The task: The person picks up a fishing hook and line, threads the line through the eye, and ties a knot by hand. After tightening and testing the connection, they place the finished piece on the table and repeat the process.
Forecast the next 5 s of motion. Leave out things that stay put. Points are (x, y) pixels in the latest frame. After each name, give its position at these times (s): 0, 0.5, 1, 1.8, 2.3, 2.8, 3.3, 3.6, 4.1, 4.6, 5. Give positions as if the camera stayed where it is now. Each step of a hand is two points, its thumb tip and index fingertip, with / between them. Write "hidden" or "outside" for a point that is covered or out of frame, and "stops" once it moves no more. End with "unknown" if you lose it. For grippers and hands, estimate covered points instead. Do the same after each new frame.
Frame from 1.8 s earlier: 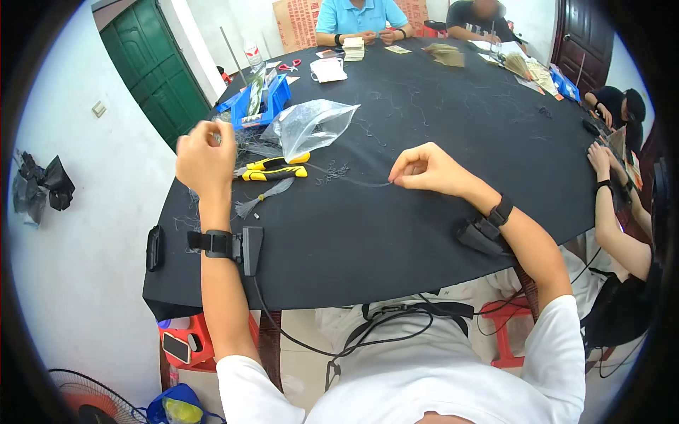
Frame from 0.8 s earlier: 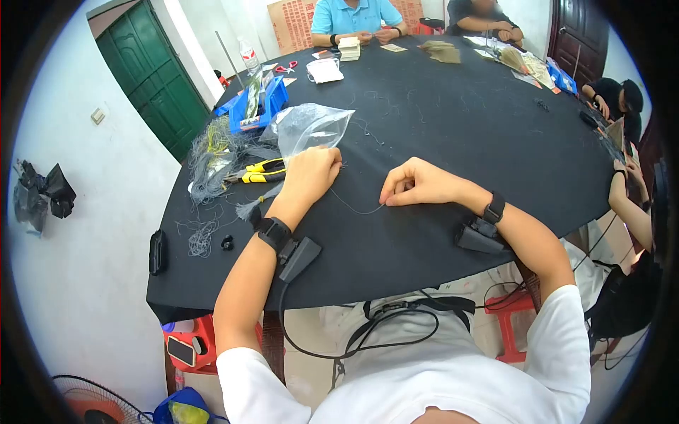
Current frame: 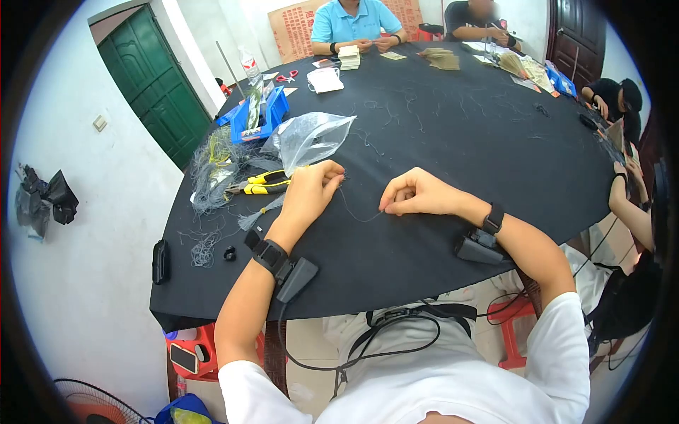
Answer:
thin gray fishing line: (358, 219) (379, 187) stops
small metal fishing hook: (381, 212) (383, 184) (382, 184) (383, 181) hidden hidden hidden hidden hidden hidden hidden
left hand: (340, 178)/(340, 172) (372, 190)/(376, 182) (372, 187)/(376, 173) (377, 188)/(386, 182) (379, 188)/(376, 183) stops
right hand: (389, 210)/(384, 210) (390, 187)/(389, 185) (392, 187)/(385, 177) (392, 183)/(389, 179) stops

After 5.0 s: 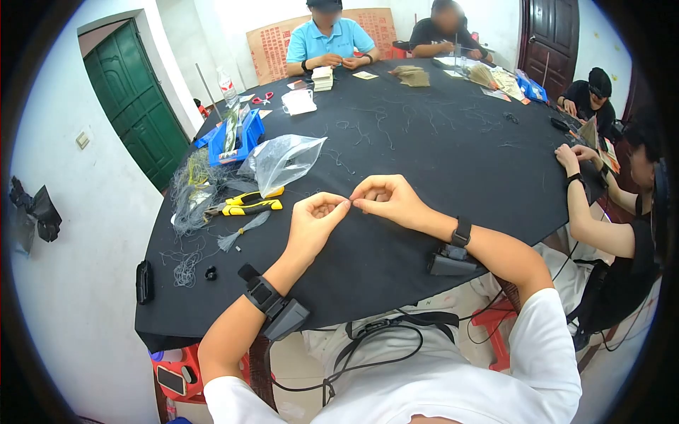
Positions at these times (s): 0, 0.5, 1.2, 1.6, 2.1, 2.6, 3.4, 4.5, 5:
thin gray fishing line: (351, 201) (348, 202) (349, 205) (350, 206) (350, 205) (348, 205) (333, 188) (382, 173) (389, 168)
small metal fishing hook: hidden (349, 201) (350, 203) (351, 203) (352, 203) hidden hidden (379, 234) (374, 228)
left hand: (348, 204)/(349, 203) (346, 203)/(344, 204) (346, 203)/(345, 204) (346, 206)/(347, 206) (347, 204)/(346, 204) (347, 207)/(346, 204) (373, 251)/(377, 245) (369, 235)/(371, 230) (365, 231)/(364, 225)
right hand: (358, 202)/(355, 200) (356, 202)/(353, 199) (357, 204)/(353, 202) (356, 204)/(355, 202) (359, 203)/(355, 201) (364, 199)/(350, 203) (364, 194)/(346, 197) (417, 134)/(407, 132) (429, 124)/(423, 122)

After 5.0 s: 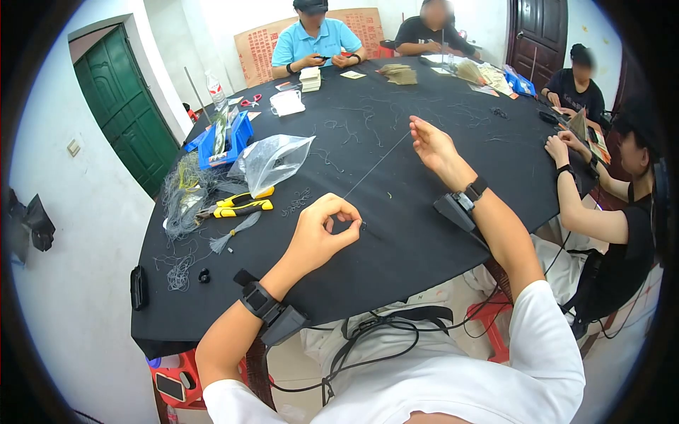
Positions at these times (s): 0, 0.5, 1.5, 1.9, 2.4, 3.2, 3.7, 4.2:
thin gray fishing line: (378, 164) (351, 199) (344, 199) (342, 200) (343, 201) (342, 201) (342, 204) (334, 197)
small metal fishing hook: (364, 224) (341, 203) (344, 199) (342, 200) (342, 200) (341, 201) (335, 196) (329, 191)
left hand: (356, 227)/(354, 222) (333, 205)/(331, 201) (339, 208)/(335, 203) (336, 208)/(333, 203) (337, 207)/(333, 201) (335, 203)/(335, 202) (336, 201)/(337, 200) (324, 193)/(324, 193)
right hand: (417, 121)/(410, 118) (365, 165)/(362, 168) (349, 200)/(350, 198) (350, 200)/(349, 200) (349, 201)/(349, 200) (349, 199)/(348, 200) (347, 206)/(345, 206) (350, 204)/(347, 199)

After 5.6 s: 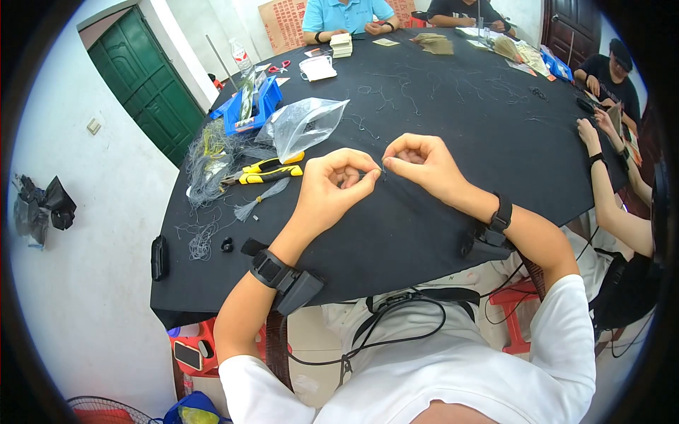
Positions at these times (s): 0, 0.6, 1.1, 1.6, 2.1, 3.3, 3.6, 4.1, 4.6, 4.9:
small metal fishing hook: (384, 174) (374, 163) (393, 182) (381, 168) (393, 187) (396, 185) (386, 174) (383, 168) (379, 163) (384, 169)
left hand: (375, 175)/(376, 169) (367, 166)/(364, 160) (383, 188)/(383, 180) (373, 173)/(374, 167) (384, 188)/(382, 182) (388, 186)/(388, 182) (377, 172)/(378, 162) (382, 179)/(383, 174) (370, 166)/(372, 162) (377, 170)/(381, 165)
right hand: (390, 164)/(388, 163) (384, 191)/(387, 189) (393, 160)/(393, 159) (385, 184)/(382, 185) (392, 169)/(391, 165) (396, 163)/(397, 158) (390, 172)/(394, 172) (392, 174)/(392, 167) (387, 187)/(394, 184) (389, 187)/(394, 182)

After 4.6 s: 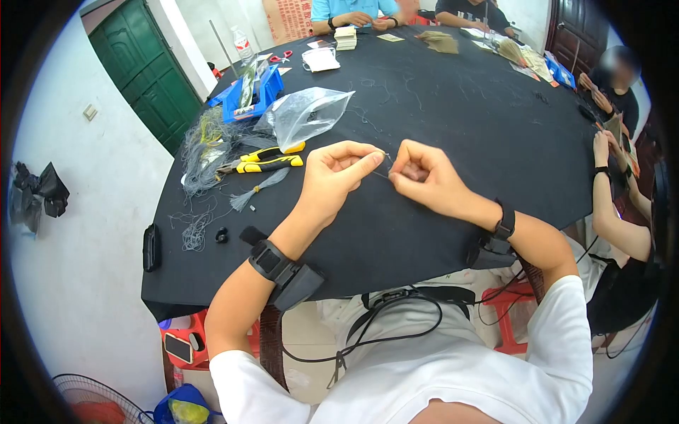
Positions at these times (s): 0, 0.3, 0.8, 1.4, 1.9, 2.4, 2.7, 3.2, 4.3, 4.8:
thin gray fishing line: (381, 174) (389, 170) (388, 168) (406, 167) (383, 177) (377, 180) (372, 176) (385, 172) (328, 159) (320, 162)
small metal fishing hook: (387, 156) (391, 162) (390, 160) (409, 179) (392, 159) (385, 155) (377, 150) hidden (271, 131) (256, 135)
left hand: (378, 159)/(379, 155) (384, 163)/(388, 158) (382, 162)/(384, 154) (398, 182)/(403, 174) (380, 163)/(382, 156) (377, 155)/(379, 153) (368, 148)/(370, 145) (383, 170)/(380, 163) (263, 127)/(256, 126) (242, 129)/(236, 128)
right hand: (393, 181)/(401, 178) (398, 181)/(402, 176) (397, 171)/(402, 169) (408, 154)/(414, 151) (389, 181)/(395, 182) (384, 193)/(390, 195) (385, 189)/(383, 184) (392, 176)/(389, 178) (393, 202)/(395, 207) (393, 203)/(395, 207)

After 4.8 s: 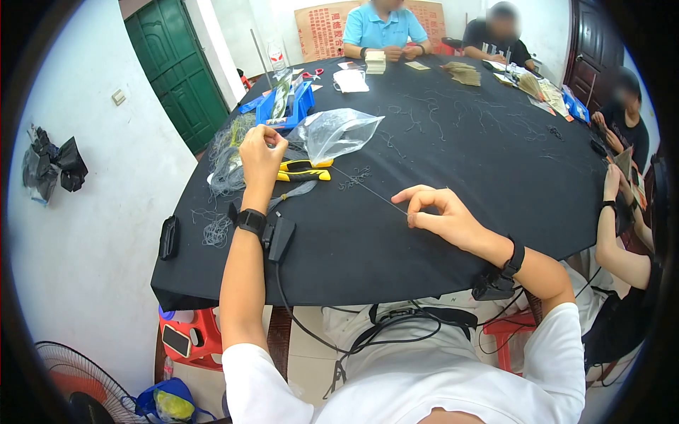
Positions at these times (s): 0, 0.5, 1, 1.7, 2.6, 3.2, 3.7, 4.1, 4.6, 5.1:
thin gray fishing line: (350, 178) (349, 174) (397, 156) (414, 186) (415, 172) (515, 201) (524, 117) (406, 52) (375, 73) (371, 99)
small metal fishing hook: (290, 146) (327, 145) (380, 144) (416, 185) hidden hidden hidden hidden hidden hidden
left hand: (278, 138)/(273, 137) (277, 133)/(274, 134) (372, 151)/(374, 144) (406, 189)/(409, 180) (394, 178)/(392, 170) (413, 207)/(413, 201) (408, 207)/(410, 208) (401, 197)/(404, 201) stops
right hand: (413, 221)/(414, 225) (419, 199)/(420, 207) (440, 150)/(434, 155) (420, 187)/(419, 186) (437, 177)/(438, 177) (518, 158)/(520, 157) (531, 76)/(524, 77) (411, 32)/(408, 31) (370, 48)/(367, 49) (401, 62)/(398, 53)

